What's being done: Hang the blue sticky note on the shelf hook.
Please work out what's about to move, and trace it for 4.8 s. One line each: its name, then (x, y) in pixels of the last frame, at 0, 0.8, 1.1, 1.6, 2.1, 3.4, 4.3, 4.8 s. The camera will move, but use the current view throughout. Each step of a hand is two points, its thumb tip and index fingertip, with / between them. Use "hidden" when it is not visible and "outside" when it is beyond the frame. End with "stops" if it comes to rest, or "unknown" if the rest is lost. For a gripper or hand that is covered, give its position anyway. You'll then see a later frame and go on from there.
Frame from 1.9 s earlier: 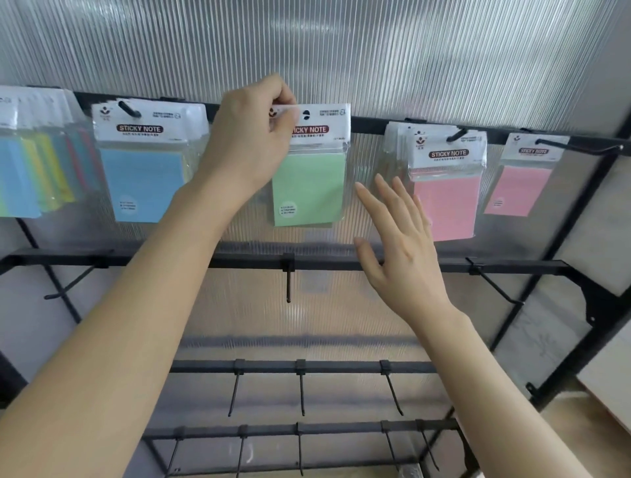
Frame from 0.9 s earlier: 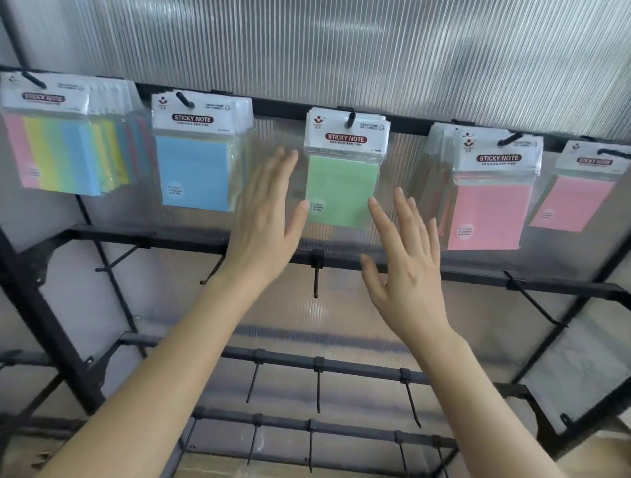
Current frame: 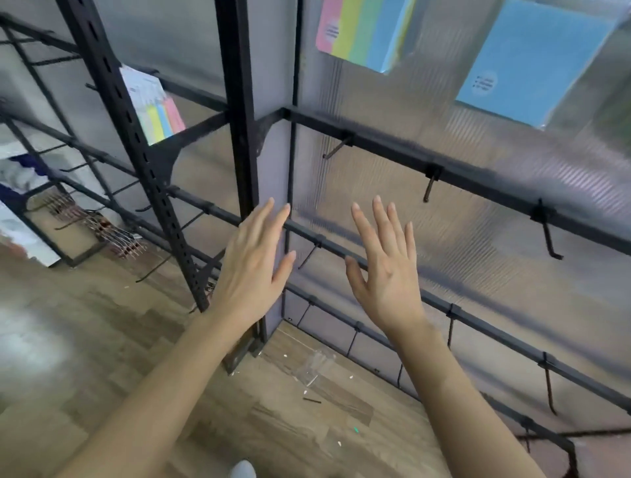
left hand: (292, 250)/(284, 207) (86, 285)/(56, 250) (13, 273)/outside outside outside outside outside outside
right hand: (353, 252)/(357, 204) (138, 272)/(107, 238) (75, 257)/(38, 220) outside outside outside outside outside

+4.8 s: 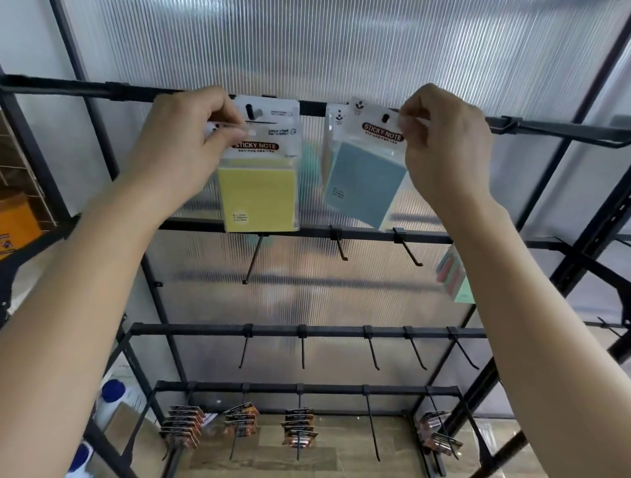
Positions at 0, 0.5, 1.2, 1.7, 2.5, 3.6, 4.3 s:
yellow sticky note pack: (258, 181) (302, 263) (461, 330) (605, 359) outside outside outside
blue sticky note pack: (369, 166) (383, 257) (535, 349) outside outside outside outside
left hand: (246, 120)/(244, 116) (293, 224)/(291, 226) (447, 299)/(449, 302) (581, 327)/(583, 330) outside outside outside
right hand: (415, 115)/(407, 117) (418, 218)/(412, 221) (581, 322)/(571, 322) outside outside outside outside

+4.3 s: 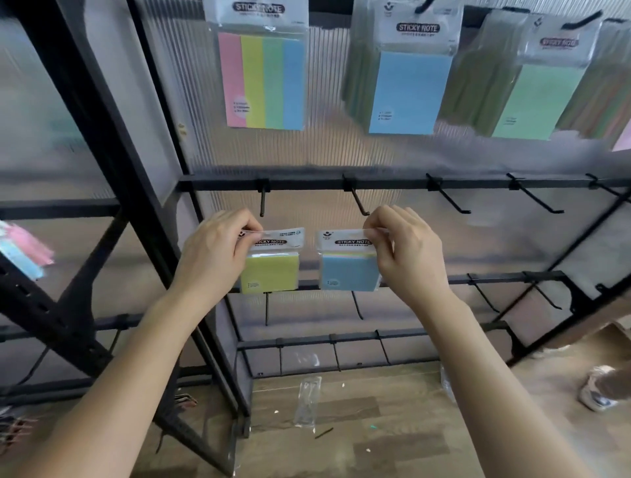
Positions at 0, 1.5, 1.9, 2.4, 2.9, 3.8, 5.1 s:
yellow sticky note pack: (270, 262) (268, 223) (271, 206) (261, 207) stops
blue sticky note pack: (349, 261) (332, 231) (336, 220) (338, 220) (401, 193) (375, 238) (348, 210)
left hand: (258, 230)/(255, 236) (255, 196)/(254, 198) (252, 188)/(248, 189) (272, 196)/(267, 176) (340, 179)/(339, 146) (324, 222)/(320, 194) (317, 224)/(309, 200)
right hand: (375, 229)/(371, 233) (350, 198)/(350, 201) (354, 189)/(353, 193) (359, 188)/(357, 192) (434, 150)/(431, 153) (397, 204)/(395, 208) (366, 186)/(367, 191)

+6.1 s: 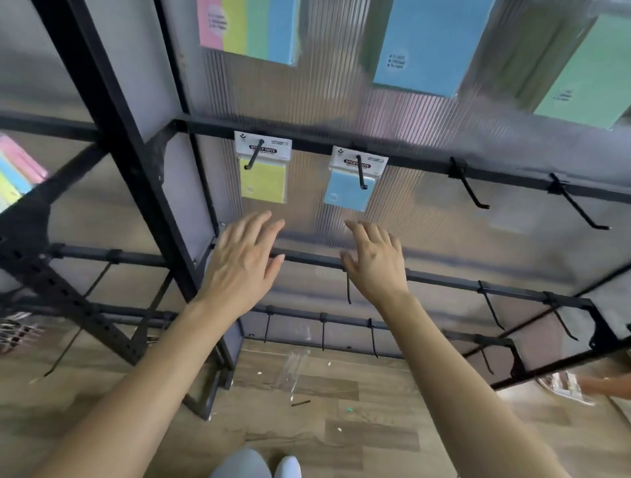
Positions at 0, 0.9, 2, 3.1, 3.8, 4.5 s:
left hand: (277, 255)/(274, 225) outside outside outside outside unknown
right hand: (344, 248)/(349, 219) (24, 426)/(4, 373) outside outside outside unknown

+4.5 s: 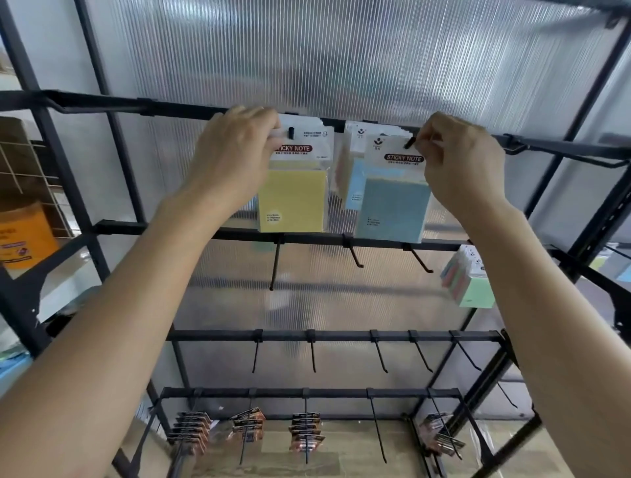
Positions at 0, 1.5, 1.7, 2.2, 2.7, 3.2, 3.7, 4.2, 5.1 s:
yellow sticky note pack: (294, 182) (506, 376) (568, 391) outside outside outside outside outside (601, 274)
blue sticky note pack: (394, 191) (556, 395) (625, 412) outside outside outside outside outside outside
left hand: (278, 127)/(269, 128) (502, 340)/(498, 346) (560, 358)/(564, 365) outside outside outside outside outside (609, 257)/(603, 258)
right hand: (428, 137)/(420, 141) (612, 367)/(604, 375) outside outside outside outside outside outside outside

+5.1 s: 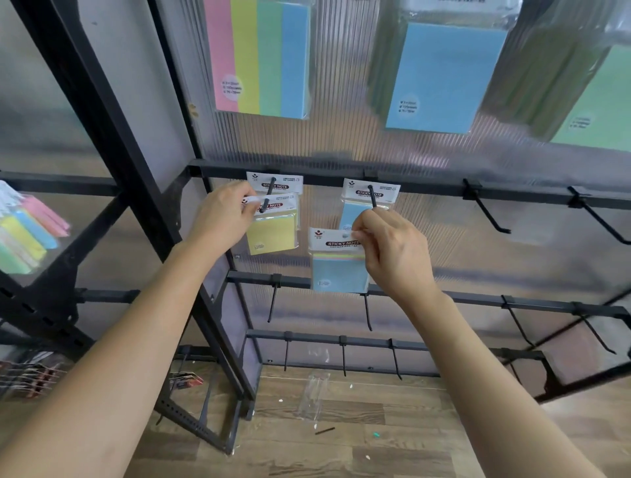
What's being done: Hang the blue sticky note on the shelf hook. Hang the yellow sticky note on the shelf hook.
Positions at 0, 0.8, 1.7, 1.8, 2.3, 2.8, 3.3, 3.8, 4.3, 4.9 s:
yellow sticky note pack: (272, 226) (278, 205) (273, 201) (273, 201) (273, 201) (273, 201) (273, 201) (273, 201) hidden hidden
blue sticky note pack: (339, 262) (356, 258) (361, 247) (365, 250) (362, 215) (363, 215) (363, 215) (363, 215) hidden hidden
left hand: (255, 199)/(252, 199) (261, 191)/(242, 173) (314, 241)/(305, 211) (314, 240)/(305, 210) (320, 232)/(310, 203) (320, 252)/(310, 224) (273, 353)/(256, 320) outside/(96, 450) outside outside
right hand: (360, 224)/(363, 234) (379, 222)/(380, 231) (393, 216)/(393, 222) (391, 215)/(392, 220) (385, 193)/(395, 197) (384, 221)/(400, 191) (323, 324)/(318, 285) (210, 437)/(182, 404) outside outside

